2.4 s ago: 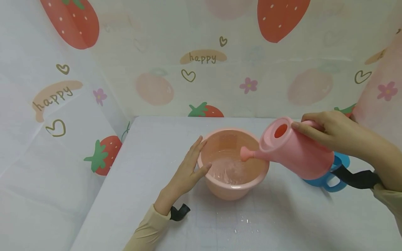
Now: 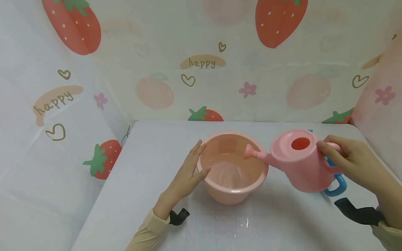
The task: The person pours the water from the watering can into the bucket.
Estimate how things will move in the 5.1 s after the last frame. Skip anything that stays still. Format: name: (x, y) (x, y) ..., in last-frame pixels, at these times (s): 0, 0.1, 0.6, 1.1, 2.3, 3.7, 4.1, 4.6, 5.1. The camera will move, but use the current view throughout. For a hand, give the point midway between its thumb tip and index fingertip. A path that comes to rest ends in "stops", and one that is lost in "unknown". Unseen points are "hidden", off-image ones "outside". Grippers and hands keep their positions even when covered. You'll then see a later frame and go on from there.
pink watering can: (303, 161) (303, 161) (303, 164) (304, 166) (302, 166) (292, 165) (291, 164) (288, 164) (284, 166)
right hand: (309, 151) (309, 151) (312, 155) (315, 159) (315, 161) (303, 167) (297, 168) (292, 170) (286, 171)

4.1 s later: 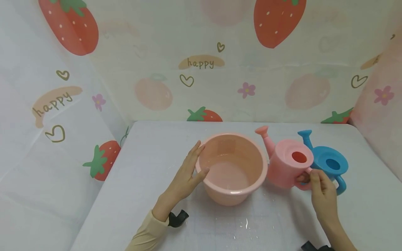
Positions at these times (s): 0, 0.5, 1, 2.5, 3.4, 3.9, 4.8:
right hand: (296, 169) (290, 171) (285, 171) (291, 172) (322, 166) (330, 165) (328, 170)

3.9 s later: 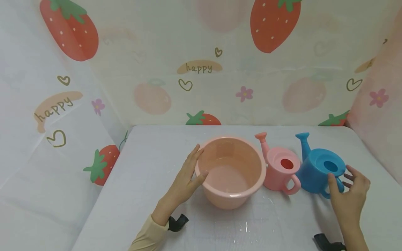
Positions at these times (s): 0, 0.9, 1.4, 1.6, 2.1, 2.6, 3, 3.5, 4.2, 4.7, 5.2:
blue watering can: (320, 171) (320, 171) (320, 171) (320, 171) (319, 170) (320, 170) (320, 169) (323, 166) (331, 157) (329, 153) (316, 152)
right hand: (327, 166) (326, 172) (321, 176) (321, 175) (322, 176) (322, 176) (326, 175) (334, 172) (346, 163) (347, 157) (336, 153)

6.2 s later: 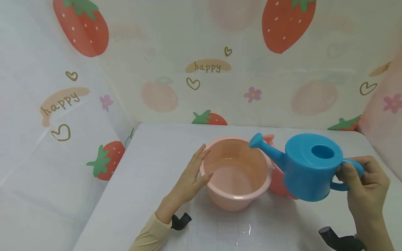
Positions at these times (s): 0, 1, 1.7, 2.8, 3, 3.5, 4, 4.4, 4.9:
blue watering can: (312, 167) (303, 173) stops
right hand: (330, 161) (319, 163) (321, 165) (321, 165) (321, 166) (322, 164) stops

